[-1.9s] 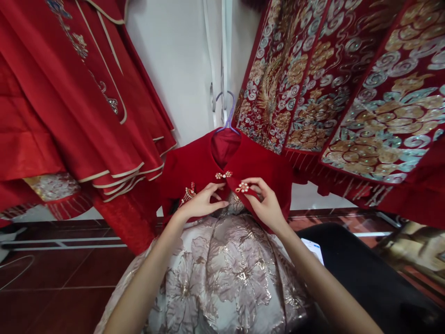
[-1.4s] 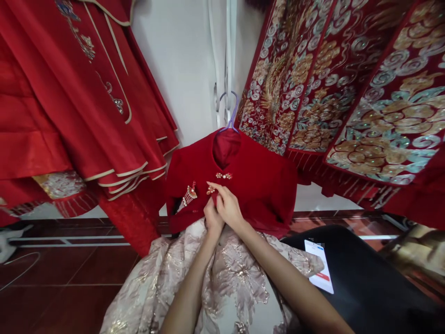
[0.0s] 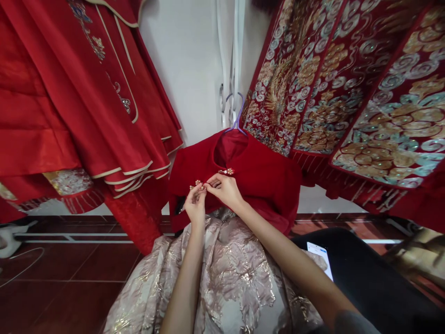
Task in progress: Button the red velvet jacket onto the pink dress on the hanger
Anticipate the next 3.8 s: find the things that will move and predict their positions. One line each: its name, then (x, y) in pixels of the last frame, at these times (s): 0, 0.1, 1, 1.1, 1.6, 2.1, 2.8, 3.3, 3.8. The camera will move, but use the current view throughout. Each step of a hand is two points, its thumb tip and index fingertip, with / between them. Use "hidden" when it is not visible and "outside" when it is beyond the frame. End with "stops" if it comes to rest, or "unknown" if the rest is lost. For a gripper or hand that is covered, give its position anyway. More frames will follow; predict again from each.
left hand: (205, 190)/(202, 185) (205, 190)/(202, 185) (205, 213)/(196, 203) (203, 219)/(196, 208) (196, 210)/(198, 211) (204, 231)/(199, 224) (227, 236)/(228, 236) (218, 223)/(217, 212) (215, 222)/(214, 218)
right hand: (206, 186)/(207, 185) (206, 186)/(207, 185) (232, 205)/(227, 200) (239, 213)/(234, 206) (238, 205)/(238, 203) (245, 207)/(243, 211) (243, 206)/(242, 208) (226, 215)/(224, 217) (223, 217)/(221, 216)

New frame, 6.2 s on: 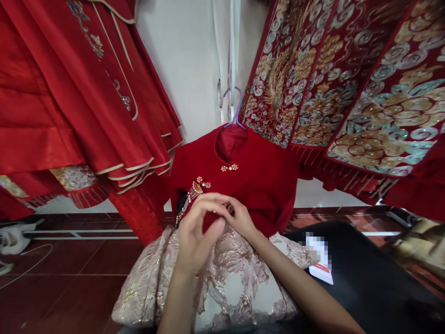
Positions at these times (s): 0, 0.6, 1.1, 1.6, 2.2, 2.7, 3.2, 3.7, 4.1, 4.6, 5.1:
red velvet jacket: (235, 181) (234, 182) (234, 182) (234, 182) (234, 181) (235, 181) (236, 180) (238, 180) (256, 178) (238, 152) (184, 200)
pink floral brocade dress: (222, 278) (222, 278) (222, 278) (222, 278) (222, 278) (222, 278) (222, 278) (222, 278) (222, 278) (222, 278) (231, 243)
left hand: (214, 209)/(213, 203) (212, 215)/(213, 212) (215, 214)/(212, 213) (215, 213)/(213, 213) (203, 185)/(204, 185) (206, 183)/(205, 182) (219, 175)/(221, 173) (231, 169)/(233, 170) (230, 164)/(231, 158) (212, 152)/(198, 145) (196, 145)/(190, 151)
right hand: (223, 208)/(220, 206) (222, 210)/(220, 208) (222, 210)/(220, 209) (222, 211)/(219, 209) (223, 213)/(220, 211) (222, 213)/(220, 212) (225, 215)/(223, 215) (228, 209)/(225, 209) (224, 163)/(229, 146) (253, 168)/(271, 152) (268, 157)/(277, 154)

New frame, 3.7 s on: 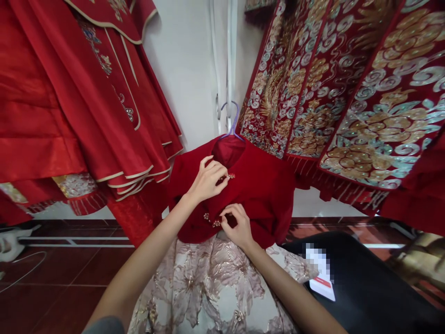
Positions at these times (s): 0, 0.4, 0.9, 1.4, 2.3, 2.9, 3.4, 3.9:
red velvet jacket: (234, 189) (250, 188) (234, 163) (180, 209) stops
pink floral brocade dress: (219, 283) (219, 283) (219, 283) (223, 254) stops
left hand: (228, 178)/(230, 179) (228, 172)/(229, 167) (210, 160)/(197, 154) (195, 154)/(189, 159) (194, 163)/(196, 166) (202, 169)/(200, 170) (180, 160)/(181, 158) (200, 153)/(199, 150)
right hand: (225, 218)/(222, 218) (220, 172)/(225, 156) (249, 177)/(268, 162) (265, 166)/(273, 164) (298, 190)/(296, 182) (277, 166)/(279, 150) (274, 157)/(275, 155) (273, 156)/(276, 158)

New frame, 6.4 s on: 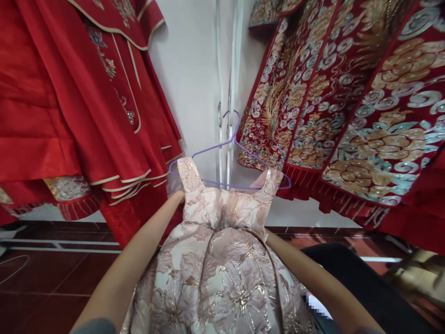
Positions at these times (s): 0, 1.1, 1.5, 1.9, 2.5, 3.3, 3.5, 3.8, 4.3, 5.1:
red velvet jacket: hidden (171, 212) (171, 208) (236, 175) (232, 175) stops

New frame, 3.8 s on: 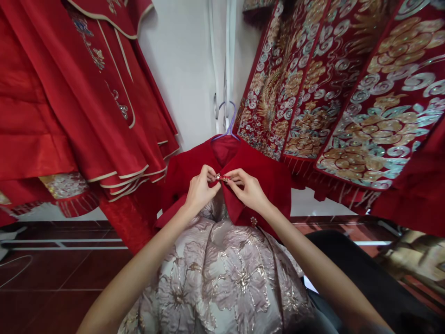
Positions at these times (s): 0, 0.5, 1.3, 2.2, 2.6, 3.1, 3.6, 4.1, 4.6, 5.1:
red velvet jacket: (229, 169) (229, 169) (229, 167) (228, 162) (227, 167) (227, 172) (226, 182) stops
left hand: (218, 184)/(216, 176) (222, 185)/(220, 182) (223, 184)/(225, 187) (227, 182)/(225, 184) (223, 189)/(221, 179) (193, 199)/(190, 197) (229, 213)/(230, 204) (202, 208)/(188, 198) (204, 201)/(192, 190) (201, 200)/(192, 192)
right hand: (230, 183)/(226, 179) (230, 179)/(222, 176) (229, 182)/(227, 176) (231, 180)/(228, 172) (230, 199)/(236, 182) (256, 196)/(263, 194) (205, 206)/(212, 196) (215, 209)/(213, 198) (210, 199)/(211, 191) (204, 196)/(209, 198)

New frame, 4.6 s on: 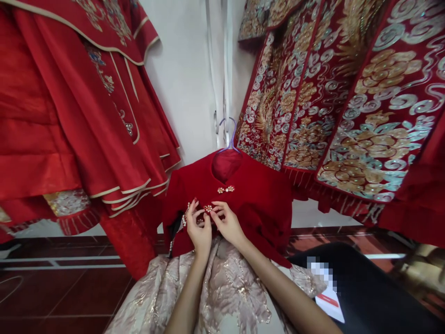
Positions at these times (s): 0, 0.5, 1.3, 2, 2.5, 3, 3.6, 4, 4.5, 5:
left hand: (205, 215)/(194, 203) (203, 215)/(194, 206) (200, 209)/(198, 204) (196, 214)/(194, 209) (208, 238)/(202, 234) (209, 241)/(207, 238) (211, 235)/(207, 231) stops
right hand: (212, 213)/(213, 205) (206, 209)/(210, 211) (203, 204)/(208, 206) (231, 214)/(227, 213) (227, 235)/(226, 235) (226, 241)/(227, 236) (211, 230)/(214, 229) (214, 231)/(216, 230) stops

